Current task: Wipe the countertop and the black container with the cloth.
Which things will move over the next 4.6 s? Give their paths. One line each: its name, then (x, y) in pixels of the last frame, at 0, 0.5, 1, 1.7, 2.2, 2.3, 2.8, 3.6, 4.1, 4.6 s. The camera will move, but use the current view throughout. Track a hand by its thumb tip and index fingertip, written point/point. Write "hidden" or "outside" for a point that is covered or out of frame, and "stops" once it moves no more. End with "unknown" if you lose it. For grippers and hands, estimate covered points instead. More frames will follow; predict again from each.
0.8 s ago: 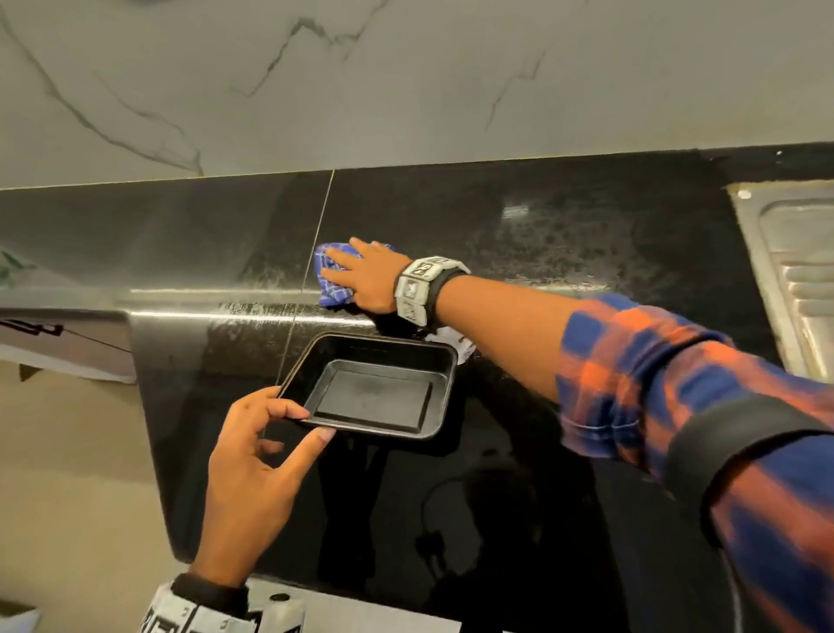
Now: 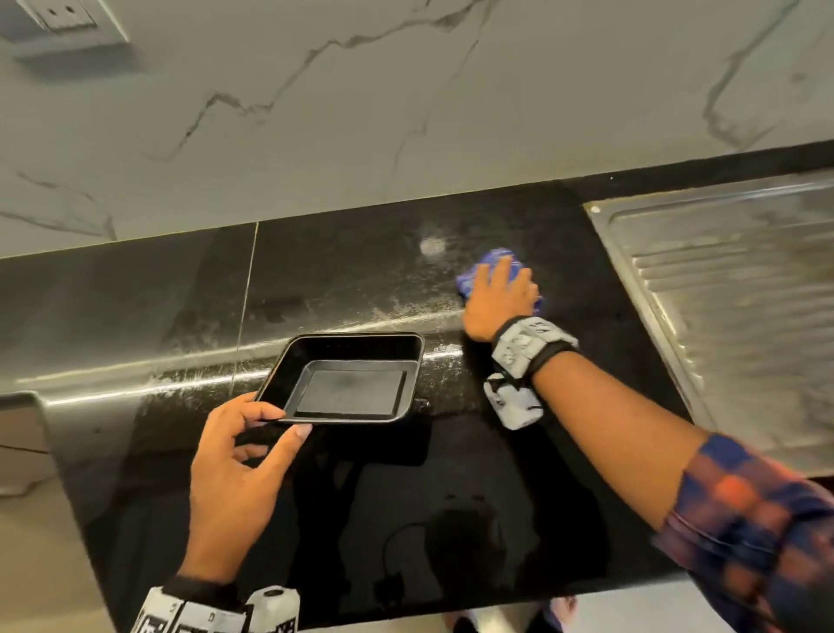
black rectangular container: (345, 380) (259, 392) (372, 380) (302, 386) (411, 392) (416, 392) (338, 422) (575, 438) (624, 415) (635, 410)
blue checked cloth: (498, 278) (554, 311) (616, 348) (304, 493) (649, 423) (627, 443) (276, 584) (784, 480) (632, 385) (615, 403)
left hand: (304, 433)/(287, 416) (219, 459)/(198, 446) (323, 431)/(309, 416) (255, 441)/(235, 425) (358, 436)/(340, 418) (363, 439)/(346, 420) (287, 474)/(266, 451) (518, 459)/(510, 442) (568, 411)/(556, 371) (596, 440)/(583, 392)
right hand: (471, 303)/(488, 261) (354, 412)/(338, 400) (605, 385)/(619, 347) (348, 521)/(296, 497) (678, 499)/(660, 437) (651, 523)/(630, 457) (339, 628)/(271, 620) (796, 503)/(765, 471) (634, 398)/(635, 374) (606, 423)/(616, 379)

